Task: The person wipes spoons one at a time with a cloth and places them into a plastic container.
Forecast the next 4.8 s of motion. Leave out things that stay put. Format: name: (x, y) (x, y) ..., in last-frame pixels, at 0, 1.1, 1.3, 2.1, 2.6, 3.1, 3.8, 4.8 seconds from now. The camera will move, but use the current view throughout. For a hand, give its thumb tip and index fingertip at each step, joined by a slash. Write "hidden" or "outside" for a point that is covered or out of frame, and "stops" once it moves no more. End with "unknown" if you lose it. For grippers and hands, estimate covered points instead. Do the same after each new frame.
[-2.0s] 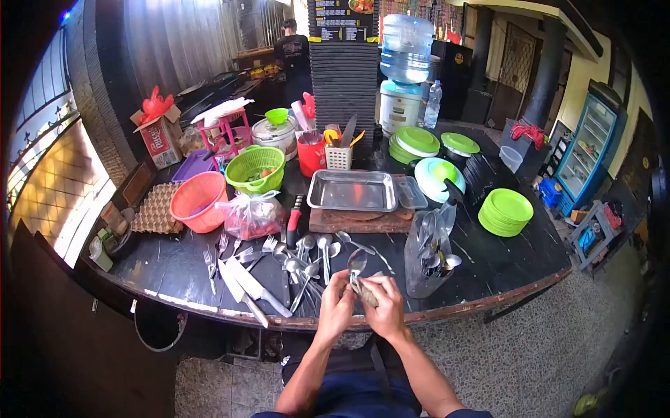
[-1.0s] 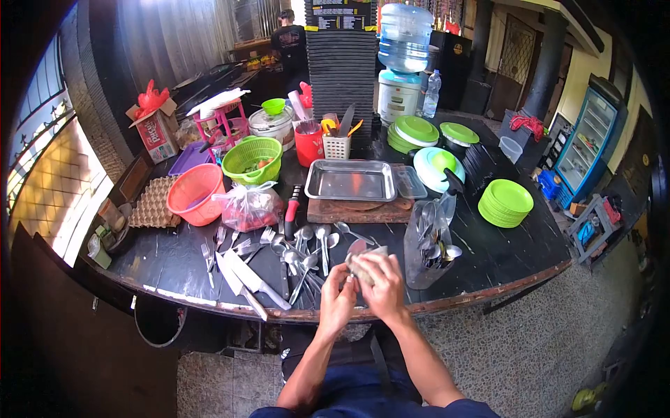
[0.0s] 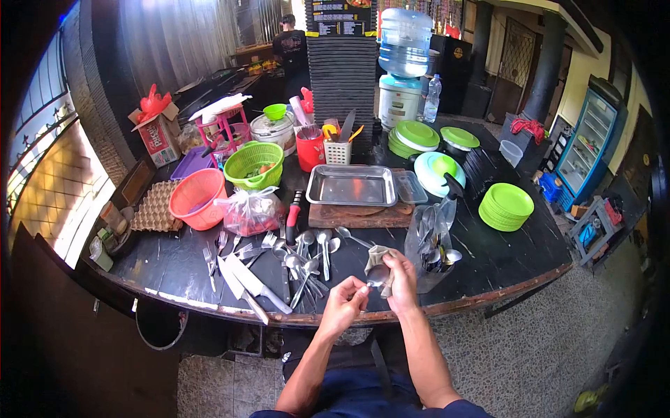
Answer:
small grey-brown cloth: (379, 264) (348, 307) (356, 312) (357, 308) (377, 284) (368, 283) (350, 313) (377, 289)
metal spoon: (373, 282) (333, 289) (330, 288) (343, 287) (369, 299) (356, 285) (312, 284) (428, 243)
left hand: (368, 285)/(367, 292) (327, 271)/(323, 265) (314, 267)/(311, 262) (332, 271)/(328, 268) (362, 277)/(364, 271) (352, 278)/(351, 277) (290, 264)/(289, 268) (421, 234)/(428, 228)
right hand: (386, 255)/(374, 251) (336, 306)/(340, 297) (343, 313)/(344, 307) (355, 311)/(350, 297) (371, 282)/(372, 267) (361, 281)/(361, 273) (343, 315)/(341, 302) (365, 286)/(371, 280)

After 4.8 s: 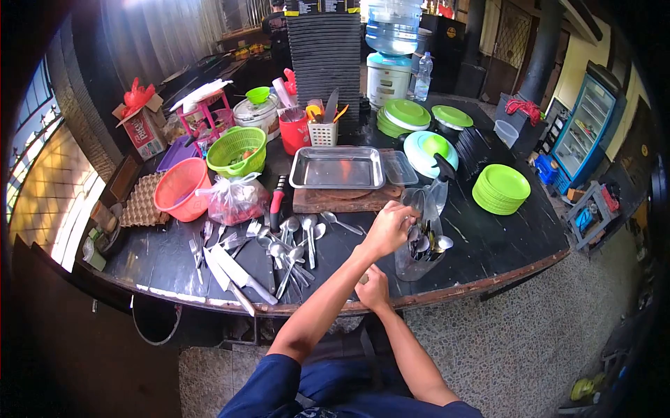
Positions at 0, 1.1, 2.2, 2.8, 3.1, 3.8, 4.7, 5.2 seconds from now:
small grey-brown cloth: (363, 278) (354, 275) (352, 262) (352, 257) (344, 277) (350, 266) (322, 307) (339, 279)
metal spoon: hidden (300, 204) (342, 274) (339, 269) (332, 263) (341, 275) (293, 286) (323, 276)
left hand: (409, 221)/(416, 214) (299, 199)/(299, 200) (340, 274)/(342, 257) (340, 271)/(342, 256) (331, 271)/(332, 255) (338, 265)/(330, 266) (275, 260)/(278, 263) (314, 262)/(321, 256)
right hand: (351, 275)/(357, 268) (352, 273)/(355, 266) (349, 261)/(351, 245) (349, 259)/(348, 243) (338, 280)/(337, 265) (350, 268)/(343, 269) (314, 313)/(318, 300) (333, 282)/(334, 263)

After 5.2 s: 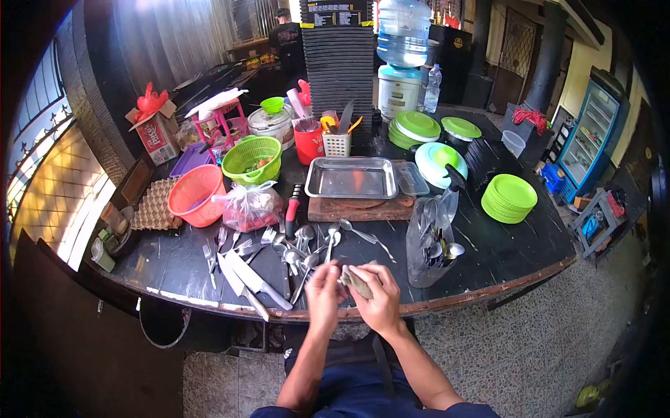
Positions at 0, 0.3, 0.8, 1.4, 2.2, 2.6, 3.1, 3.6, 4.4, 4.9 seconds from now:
small grey-brown cloth: (358, 283) (382, 262) (358, 289) (364, 282) (373, 287) (368, 281) (369, 282) (379, 263) (366, 277) (389, 250)
metal spoon: (341, 280) (361, 272) (345, 283) (340, 260) (428, 228) hidden hidden hidden hidden hidden
metal spoon: (331, 247) (331, 247) (331, 247) (331, 247) (331, 247) (336, 234) (337, 228) (368, 273) (358, 265) (373, 277)
left hand: (333, 267)/(339, 262) (362, 275)/(361, 264) (338, 270)/(338, 263) (327, 246)/(327, 243) (419, 228)/(424, 220) (334, 234)/(328, 231) (336, 231)/(336, 233) (366, 279)/(368, 272) (356, 275)/(360, 267) (370, 282)/(372, 275)
right hand: (352, 286)/(353, 267) (373, 260)/(378, 245) (344, 287)/(352, 275) (358, 284)/(362, 274) (364, 284)/(368, 274) (364, 282)/(366, 273) (364, 282)/(367, 272) (376, 266)/(381, 248) (364, 279)/(364, 264) (383, 248)/(386, 238)

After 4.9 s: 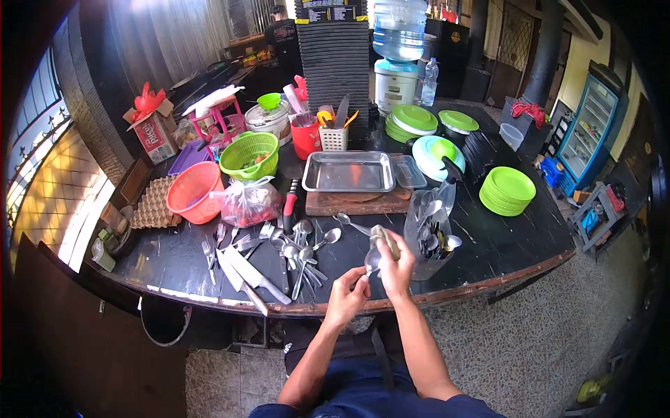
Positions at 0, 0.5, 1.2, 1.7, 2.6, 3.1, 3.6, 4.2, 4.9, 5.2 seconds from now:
small grey-brown cloth: (385, 242) (369, 268) (363, 287) (351, 283) (351, 291) (358, 284) (369, 278) (365, 276) (367, 273) (376, 255)
metal spoon: (370, 269) (356, 263) (325, 266) (339, 268) (340, 281) (332, 264) (434, 197) hidden hidden hidden
metal spoon: (325, 241) (325, 241) (325, 241) (325, 241) (325, 241) (325, 241) (325, 241) (332, 236) (348, 216) (363, 238)
left hand: (367, 275)/(369, 268) (351, 269)/(336, 259) (303, 245)/(310, 249) (335, 256)/(338, 261) (340, 266)/(341, 266) (311, 247)/(312, 245) (411, 195)/(418, 191) (339, 236)/(333, 227) (338, 190)/(338, 193) (362, 229)/(359, 235)
right hand: (380, 241)/(383, 231) (357, 261)/(355, 264) (351, 284)/(352, 281) (349, 287)/(347, 271) (342, 290)/(349, 278) (349, 285)/(351, 274) (359, 277)/(363, 268) (359, 275)/(363, 267) (363, 270)/(368, 263) (365, 250)/(363, 247)

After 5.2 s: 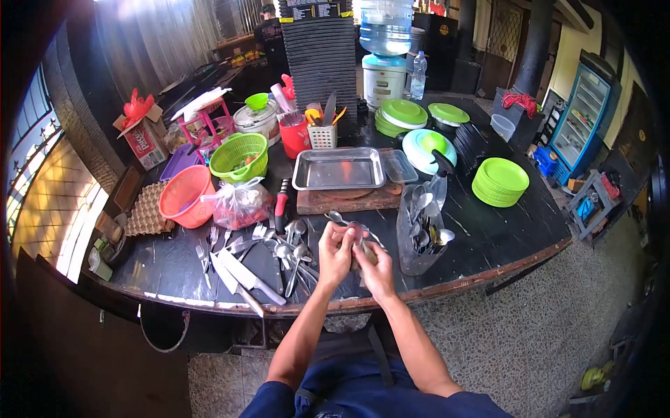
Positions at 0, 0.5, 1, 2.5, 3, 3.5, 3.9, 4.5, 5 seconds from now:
small grey-brown cloth: (367, 252) (360, 273) (364, 246) (348, 256) (352, 276) (343, 292) (343, 293) (364, 273) (360, 270)
metal spoon: (353, 236) (334, 246) (353, 255) (342, 266) (338, 267) (324, 270) (296, 254) (422, 202) hidden
left hand: (352, 227)/(349, 232) (329, 235)/(336, 239) (356, 261)/(362, 259) (344, 265)/(350, 281) (333, 262)/(325, 251) (319, 253)/(321, 254) (279, 236)/(280, 238) (407, 194)/(413, 190) (337, 215)/(322, 212)
right hand: (356, 248)/(355, 245) (350, 271)/(350, 265) (364, 257)/(356, 240) (350, 250)/(343, 252) (340, 272)/(341, 267) (330, 294)/(334, 285) (339, 295)/(341, 284) (354, 273)/(358, 265) (354, 271)/(360, 264)

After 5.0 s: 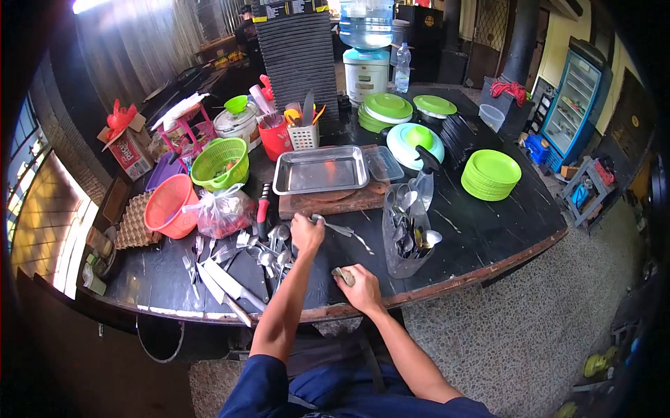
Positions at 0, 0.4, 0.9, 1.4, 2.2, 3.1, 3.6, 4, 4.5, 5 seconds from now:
small grey-brown cloth: (344, 276) (344, 275) (346, 275) (344, 275) (340, 265) (338, 254) (345, 272) (329, 288) (338, 284) (350, 278)
metal spoon: (331, 227) (328, 227) (291, 229) (333, 268) (330, 269) (328, 270) (330, 276) (316, 285) (300, 252) (396, 203)
metal spoon: (331, 226) (327, 226) (302, 227) stops
left hand: (320, 219)/(304, 217) (311, 220)/(307, 220) (270, 207)/(271, 211) (332, 267)/(334, 261) (326, 275)/(331, 267) (325, 276)/(326, 271) (321, 271)/(314, 257) (307, 263)/(310, 264) (285, 236)/(286, 238) (386, 187)/(386, 181)
right hand: (338, 277)/(344, 270) (338, 277)/(343, 270) (338, 277)/(344, 269) (339, 274)/(341, 261) (343, 272)/(334, 256) (331, 251)/(331, 247) (330, 271)/(333, 272) (317, 291)/(322, 288) (328, 289)/(333, 278) (344, 279)/(348, 272)

